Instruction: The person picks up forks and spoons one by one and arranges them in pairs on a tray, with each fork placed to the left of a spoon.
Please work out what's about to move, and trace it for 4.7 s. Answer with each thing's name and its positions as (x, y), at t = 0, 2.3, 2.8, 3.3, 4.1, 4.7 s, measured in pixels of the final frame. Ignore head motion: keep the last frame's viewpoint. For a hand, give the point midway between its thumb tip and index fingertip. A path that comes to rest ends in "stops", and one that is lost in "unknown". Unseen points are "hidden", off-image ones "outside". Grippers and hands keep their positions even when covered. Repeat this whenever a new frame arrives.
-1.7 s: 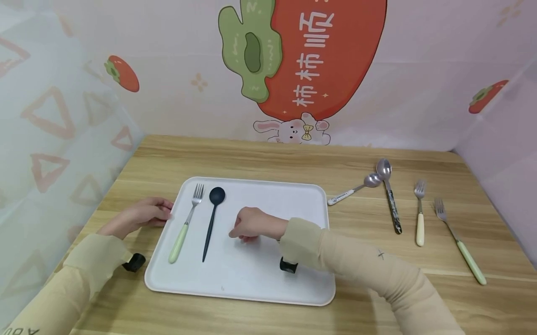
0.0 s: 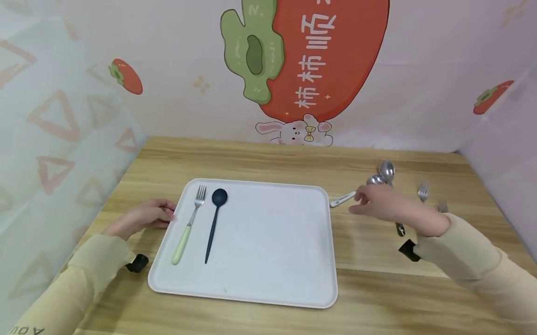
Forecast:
cream-handled fork: (423, 200) hidden hidden hidden (370, 227) (344, 223)

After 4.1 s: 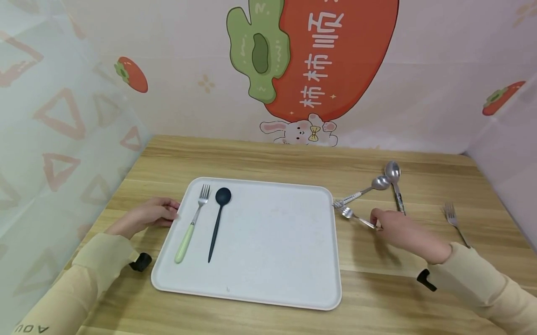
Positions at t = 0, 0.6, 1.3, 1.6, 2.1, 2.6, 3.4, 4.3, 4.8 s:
cream-handled fork: (378, 229) (352, 224) (326, 233) (314, 238) (298, 243) (283, 244) (257, 234) (240, 227) (239, 228)
right hand: (373, 230) (352, 229) (325, 236) (314, 241) (296, 246) (278, 247) (252, 239) (233, 234) (234, 236)

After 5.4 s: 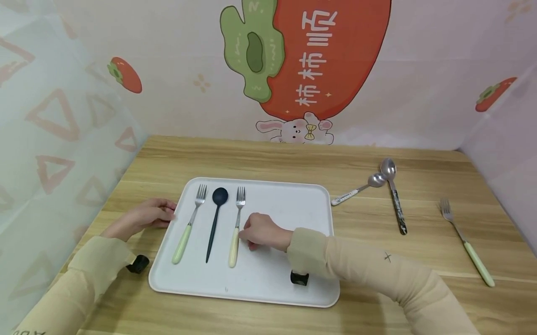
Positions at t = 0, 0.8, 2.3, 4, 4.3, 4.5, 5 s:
large steel spoon with patterned handle: (395, 195) (395, 195) (395, 195) hidden (402, 199) (394, 203) (379, 208)
right hand: (238, 237) (276, 224) (364, 193) unknown

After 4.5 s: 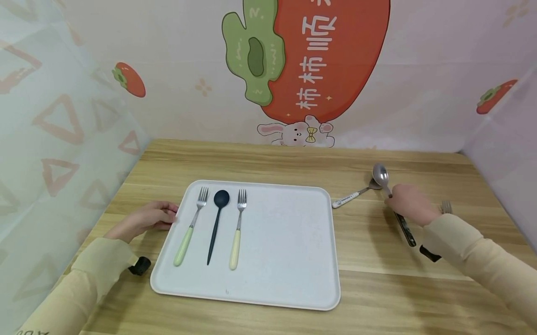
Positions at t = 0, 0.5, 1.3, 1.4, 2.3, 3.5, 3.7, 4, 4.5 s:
large steel spoon with patterned handle: (394, 205) (379, 210) (361, 222) (358, 223) (334, 234) (291, 245) (287, 245) (274, 243) (265, 240)
right hand: (391, 205) (375, 211) (353, 221) (351, 222) (326, 233) (285, 241) (281, 241) (268, 238) (260, 238)

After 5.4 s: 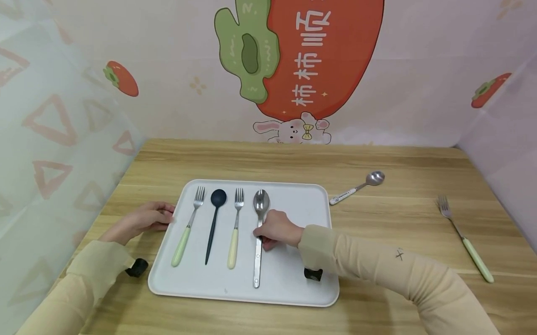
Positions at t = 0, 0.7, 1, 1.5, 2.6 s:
right hand: (254, 239) (254, 237) (260, 239) (278, 234) (335, 232)

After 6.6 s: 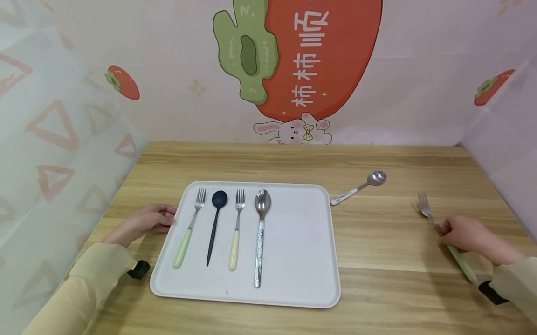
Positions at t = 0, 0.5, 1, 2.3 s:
green-handled fork: hidden (427, 239) (412, 240) (382, 242)

